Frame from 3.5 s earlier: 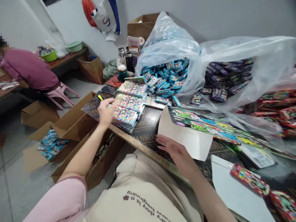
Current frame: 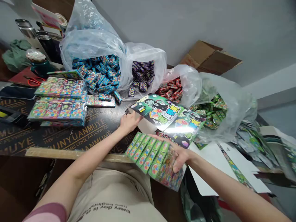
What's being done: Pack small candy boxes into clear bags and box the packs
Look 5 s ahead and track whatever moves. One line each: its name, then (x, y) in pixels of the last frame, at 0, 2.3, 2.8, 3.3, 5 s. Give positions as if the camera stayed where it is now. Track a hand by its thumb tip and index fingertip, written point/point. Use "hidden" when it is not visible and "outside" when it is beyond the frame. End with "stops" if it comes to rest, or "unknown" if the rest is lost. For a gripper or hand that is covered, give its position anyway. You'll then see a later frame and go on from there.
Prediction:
green printed display box: (162, 117) hidden (140, 109) (140, 105) hidden
stack of bagged candy packs: (155, 159) hidden (128, 138) (126, 136) (127, 134)

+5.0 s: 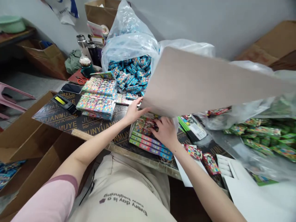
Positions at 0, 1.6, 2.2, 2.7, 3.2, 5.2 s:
stack of bagged candy packs: (150, 137) (151, 136) (151, 134) (159, 144) (152, 143) (152, 143)
stack of bagged candy packs: (96, 105) (96, 105) (96, 105) (96, 105) (97, 105) (106, 115)
right hand: (148, 128)/(153, 121) (156, 122)/(151, 116) (162, 118)/(158, 114) (156, 130)/(150, 125) (121, 110)/(121, 105) (116, 127)/(104, 105)

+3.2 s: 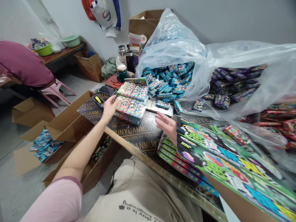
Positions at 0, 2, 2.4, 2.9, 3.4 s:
green printed display box: (203, 151) (203, 151) (203, 151) (197, 129) hidden
stack of bagged candy packs: (129, 109) (134, 120) (138, 119) (165, 153) (211, 139)
right hand: (154, 118)/(153, 112) (143, 134)/(135, 110) (140, 131)/(136, 110) (181, 170)/(155, 119) (211, 148)/(208, 120)

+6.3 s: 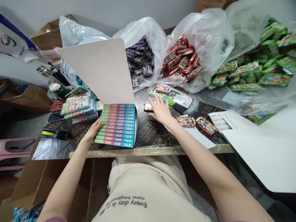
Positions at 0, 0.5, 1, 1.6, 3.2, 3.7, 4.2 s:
green printed display box: (113, 104) (135, 99) (133, 98) (137, 127) (135, 119) (113, 138) (107, 141)
stack of bagged candy packs: (116, 135) (140, 129) (137, 128) hidden hidden hidden hidden
stack of bagged candy packs: (118, 114) (134, 108) (133, 108) hidden hidden hidden hidden
small red candy box: (149, 108) (156, 107) (161, 106) stops
left hand: (103, 119)/(106, 116) (113, 109)/(119, 106) (119, 102)/(120, 97) (128, 152)/(127, 125) (126, 129)/(122, 115) (100, 151)/(95, 138) (64, 138)/(59, 138)
right hand: (143, 111)/(147, 101) (152, 105)/(152, 97) (129, 126)/(130, 112) (156, 149)/(162, 148) (155, 130)/(158, 114) (124, 142)/(137, 113) (52, 136)/(56, 134)

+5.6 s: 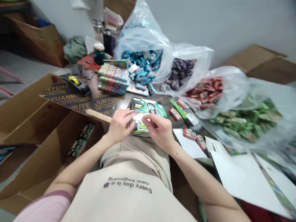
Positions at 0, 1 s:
piece of clear tape: (140, 117) (147, 136)
left hand: (131, 121)/(132, 113) (146, 135)/(152, 122)
right hand: (143, 120)/(142, 124) (147, 135)/(146, 144)

